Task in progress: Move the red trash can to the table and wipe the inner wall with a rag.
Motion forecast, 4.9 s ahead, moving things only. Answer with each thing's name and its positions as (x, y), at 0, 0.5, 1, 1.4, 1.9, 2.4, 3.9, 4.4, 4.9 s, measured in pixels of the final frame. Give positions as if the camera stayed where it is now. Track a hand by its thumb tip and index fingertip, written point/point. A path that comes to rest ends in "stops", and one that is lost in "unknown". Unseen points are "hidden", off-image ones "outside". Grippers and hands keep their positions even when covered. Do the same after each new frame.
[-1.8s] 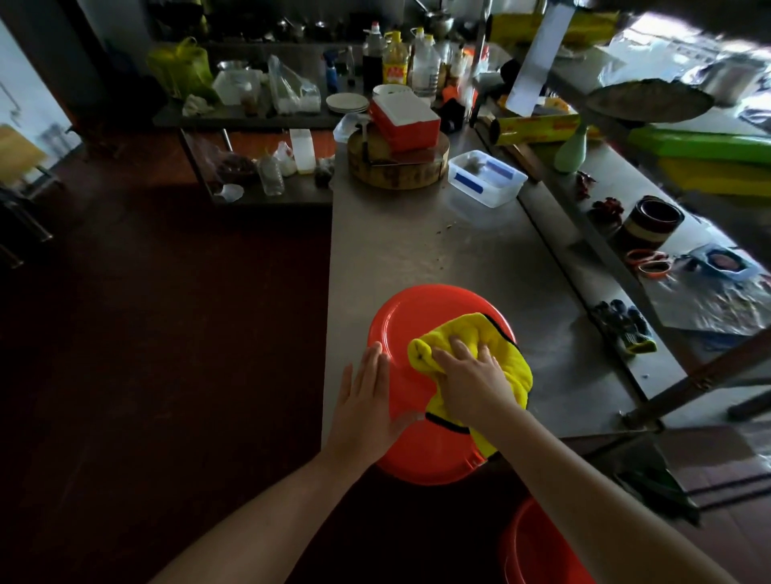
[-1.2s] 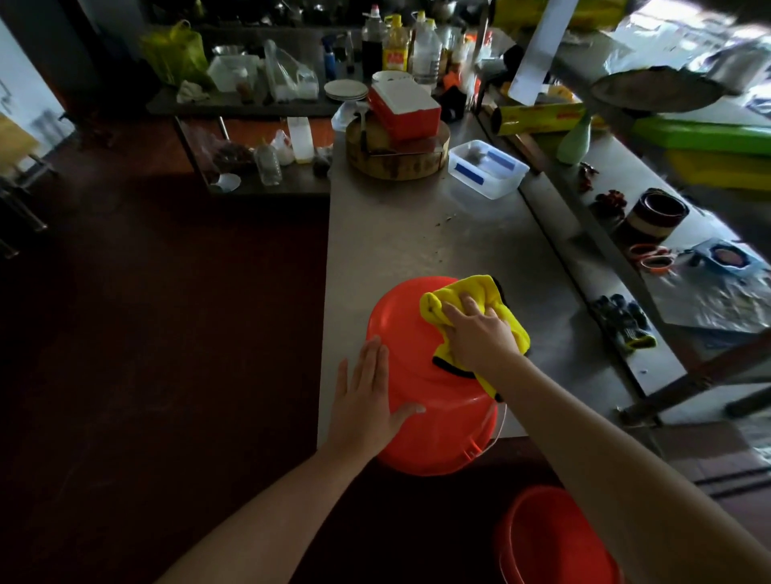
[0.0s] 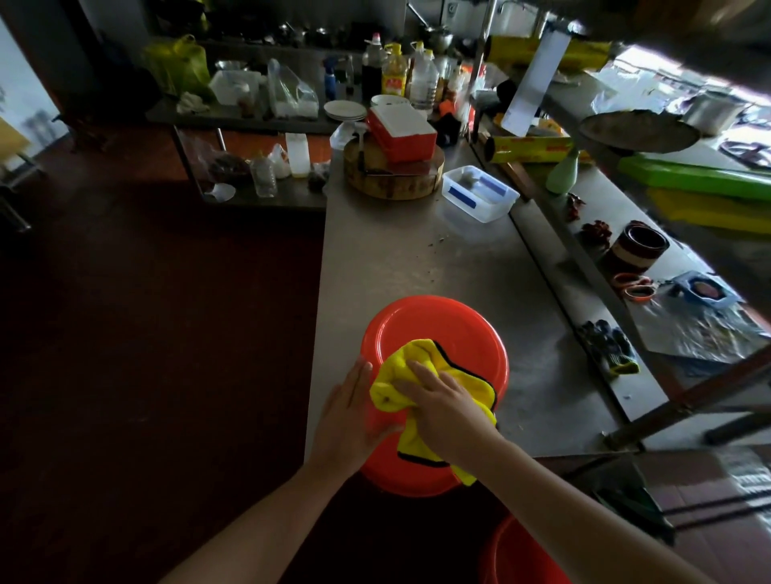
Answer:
red plastic bucket: (429, 393) (428, 395) (429, 396) (427, 395) (427, 394) (431, 397) (424, 382) stops
yellow rag with black trim: (431, 402) (443, 380) (439, 333) (468, 330) (474, 332) (430, 312) (409, 399) (379, 331) (439, 305)
left hand: (403, 419)/(369, 361) (408, 420)/(377, 359) (407, 419)/(375, 361) (408, 420)/(375, 362) (408, 421)/(377, 362) (408, 420)/(376, 361) (388, 414)/(367, 357) (386, 421)/(357, 354) (373, 393)/(359, 354)
right hand: (415, 407)/(390, 381) (397, 388)/(391, 363) (395, 331)/(397, 319) (433, 318)/(439, 312) (445, 322)/(449, 312) (394, 306)/(402, 291) (390, 417)/(373, 378) (356, 331)/(357, 318) (421, 289)/(422, 282)

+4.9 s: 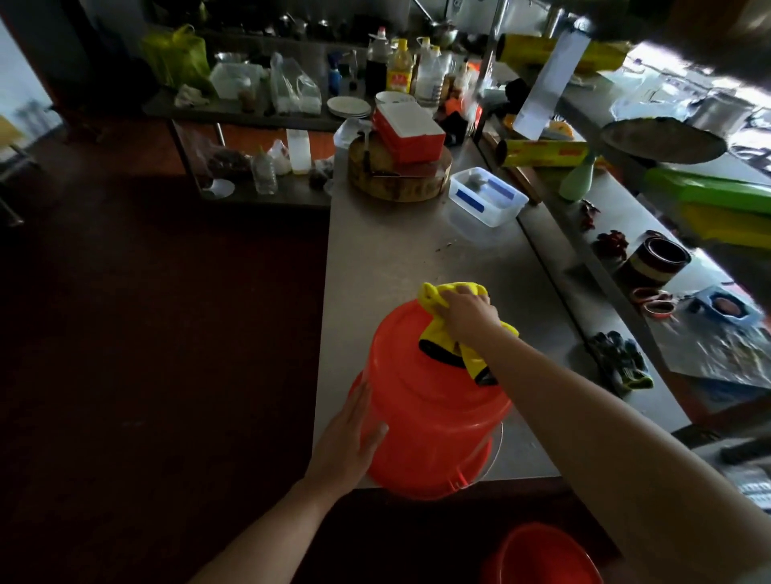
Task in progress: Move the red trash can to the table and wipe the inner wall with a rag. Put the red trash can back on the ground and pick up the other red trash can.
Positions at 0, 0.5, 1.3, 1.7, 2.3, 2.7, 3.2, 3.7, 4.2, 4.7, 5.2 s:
red plastic bucket: (432, 397) (434, 401) (432, 393) (432, 393) (432, 393) (432, 393) (432, 393) (432, 393) (435, 414) (440, 448) (449, 503)
yellow rag with black trim: (463, 329) (487, 359) (553, 404) (576, 441) (588, 422) (554, 431) (572, 427) stops
left hand: (389, 420)/(374, 376) (410, 373)/(398, 342) (603, 396)/(594, 378) (604, 431)/(602, 418) (595, 385)/(608, 378) (549, 386)/(561, 388) (548, 362)/(546, 349) (482, 422)/(461, 359) (436, 483)/(471, 422) (435, 567)/(475, 507) (463, 564)/(386, 461)
right hand: (438, 307)/(438, 298) (481, 339)/(478, 327) (620, 428)/(614, 384) (665, 452)/(659, 438) (661, 429)/(654, 413) (566, 465)/(559, 438) (571, 407)/(570, 406) (481, 381)/(475, 355) (475, 425)/(497, 379) (497, 474)/(535, 397) (498, 552)/(552, 453)

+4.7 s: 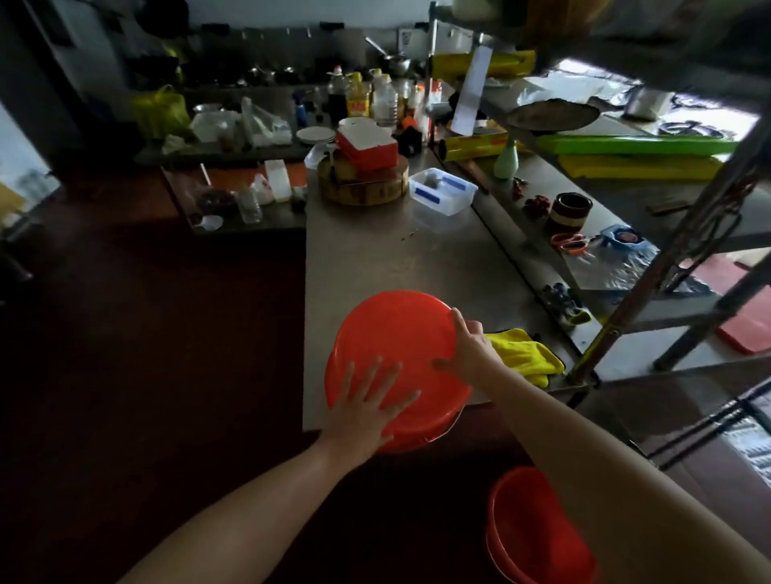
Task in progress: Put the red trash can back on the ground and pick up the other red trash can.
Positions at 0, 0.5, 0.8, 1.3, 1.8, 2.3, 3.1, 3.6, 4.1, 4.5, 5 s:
red plastic bucket: (398, 371) (407, 408) (404, 407) (394, 361) (390, 369) (390, 383) (385, 414) (410, 486) (457, 528) (445, 575) (432, 549)
left hand: (391, 439)/(413, 386) (403, 420)/(341, 358) (397, 411)/(353, 364) (386, 399)/(339, 344) (387, 374)/(369, 348) (385, 375)/(373, 343) (363, 277)/(346, 259) (438, 370)/(440, 377) (430, 508)/(431, 513) (420, 543)/(422, 548) (402, 538)/(414, 531)
right hand: (431, 365)/(453, 307) (435, 417)/(468, 343) (432, 413)/(463, 350) (428, 381)/(457, 337) (416, 373)/(423, 348) (403, 363)/(415, 336) (387, 359)/(382, 311) (455, 457)/(461, 425) (515, 475)/(504, 471) (470, 526)/(459, 529) (447, 529)/(436, 528)

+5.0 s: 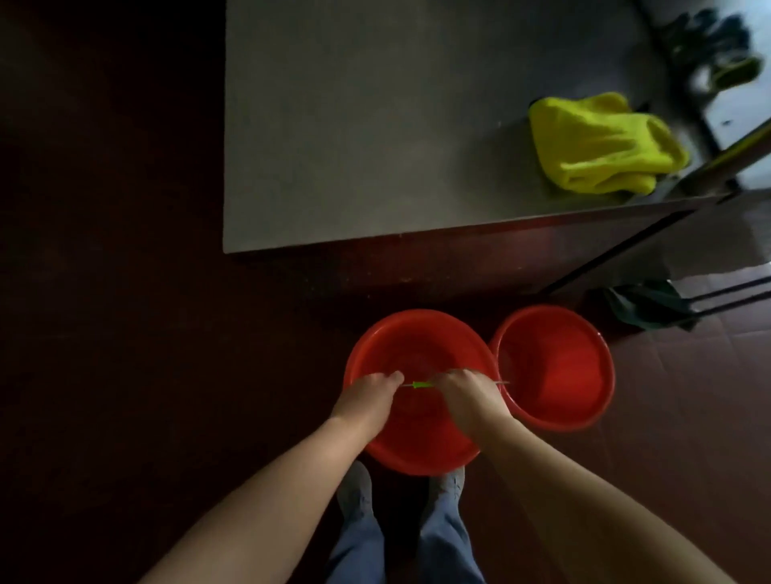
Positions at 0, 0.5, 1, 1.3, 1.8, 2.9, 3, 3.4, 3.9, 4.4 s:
red plastic bucket: (422, 391) (412, 364) (412, 363) (416, 349) stops
red plastic bucket: (552, 367) (552, 367) (552, 367) (552, 367) (552, 367) (552, 367) (552, 367) (551, 364) (570, 416) (678, 449)
left hand: (383, 388)/(400, 380) (387, 363)/(397, 351) (402, 348)/(402, 343) (395, 416)/(395, 383) (425, 407)/(423, 375) (528, 421)/(531, 397) (525, 423)/(528, 401) (521, 417)/(528, 405) (546, 408)/(554, 406) (655, 435)/(669, 427)
right hand: (446, 384)/(430, 380) (431, 355)/(416, 348) (418, 347)/(415, 348) (447, 427)/(430, 401) (467, 406)/(453, 385) (557, 434)/(551, 410) (558, 433)/(551, 419) (568, 420)/(561, 415) (600, 418)/(590, 412) (762, 476)/(731, 446)

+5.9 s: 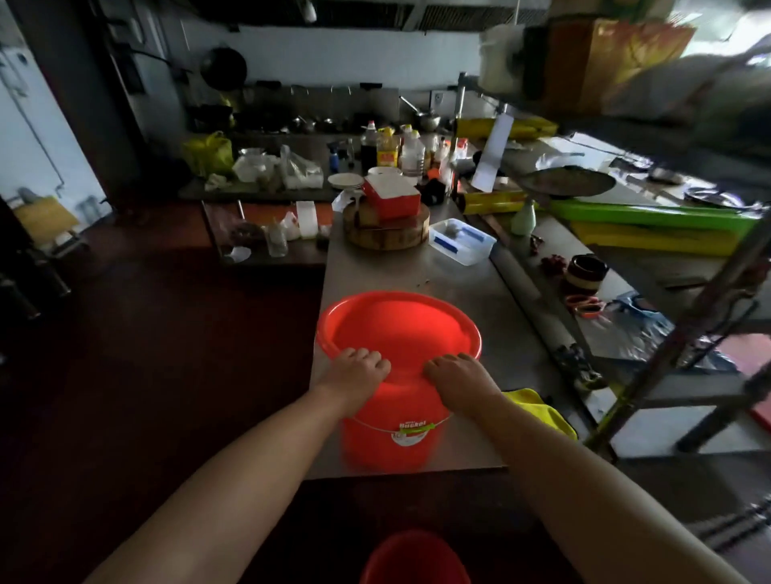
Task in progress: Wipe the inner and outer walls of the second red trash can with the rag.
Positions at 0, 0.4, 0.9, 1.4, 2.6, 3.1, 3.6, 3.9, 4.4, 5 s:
red plastic bucket: (398, 378) (383, 366) (382, 366) (376, 366) (376, 366) (376, 366) (376, 366) (376, 366) (376, 366) (385, 367)
yellow rag with black trim: (541, 412) (541, 412) (541, 412) (541, 412) (531, 406) (551, 392) (558, 353) (523, 359) (467, 327) (439, 316)
left hand: (365, 373)/(380, 363) (354, 400)/(363, 388) (381, 363)/(372, 366) (495, 339)/(486, 338) (499, 438)/(502, 433) (534, 377)/(532, 374) (536, 324)/(536, 317) (516, 329)/(513, 324) (475, 281)/(469, 267) (382, 377)/(377, 357)
right hand: (436, 380)/(429, 372) (414, 403)/(410, 393) (444, 358)/(441, 359) (555, 356)/(554, 354) (551, 441)/(546, 441) (529, 403)/(538, 383) (543, 352)/(541, 351) (525, 360)/(527, 344) (466, 319)/(470, 303) (430, 305)/(433, 299)

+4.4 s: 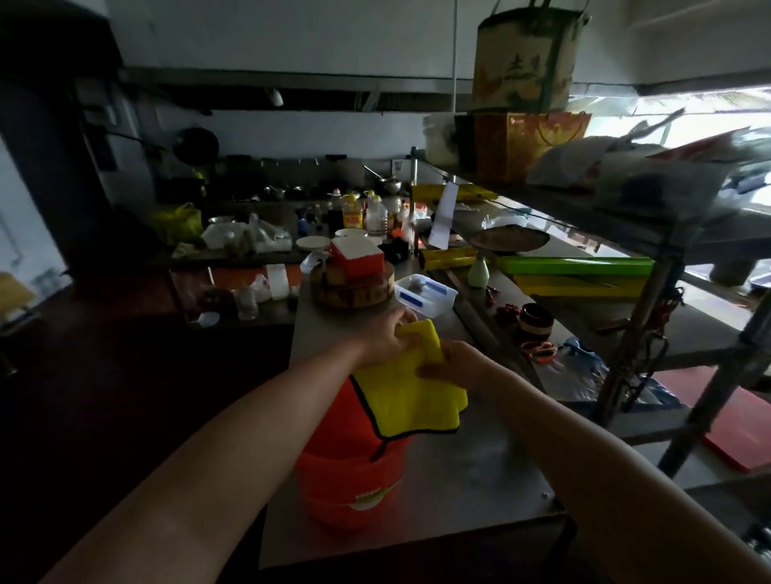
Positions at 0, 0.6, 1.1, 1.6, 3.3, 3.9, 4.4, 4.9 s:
red plastic bucket: (349, 458) (347, 429) (355, 427) (368, 454) (392, 476) (385, 463) (390, 469) (394, 476)
yellow rag with black trim: (407, 385) (387, 376) (381, 457) (391, 517) (385, 534) (396, 518) (394, 512) (384, 492)
left hand: (421, 336)/(415, 323) (340, 441)/(336, 419) (342, 505)/(321, 489) (341, 578)/(330, 536) outside/(314, 548) (334, 580)/(326, 549) outside/(329, 554) outside/(332, 556)
right hand: (417, 374)/(421, 357) (384, 362)/(388, 355) (370, 486)/(374, 470) (401, 566)/(378, 524) (375, 534)/(385, 534) (352, 523)/(356, 512) (356, 533)/(347, 509) (345, 513)/(349, 496)

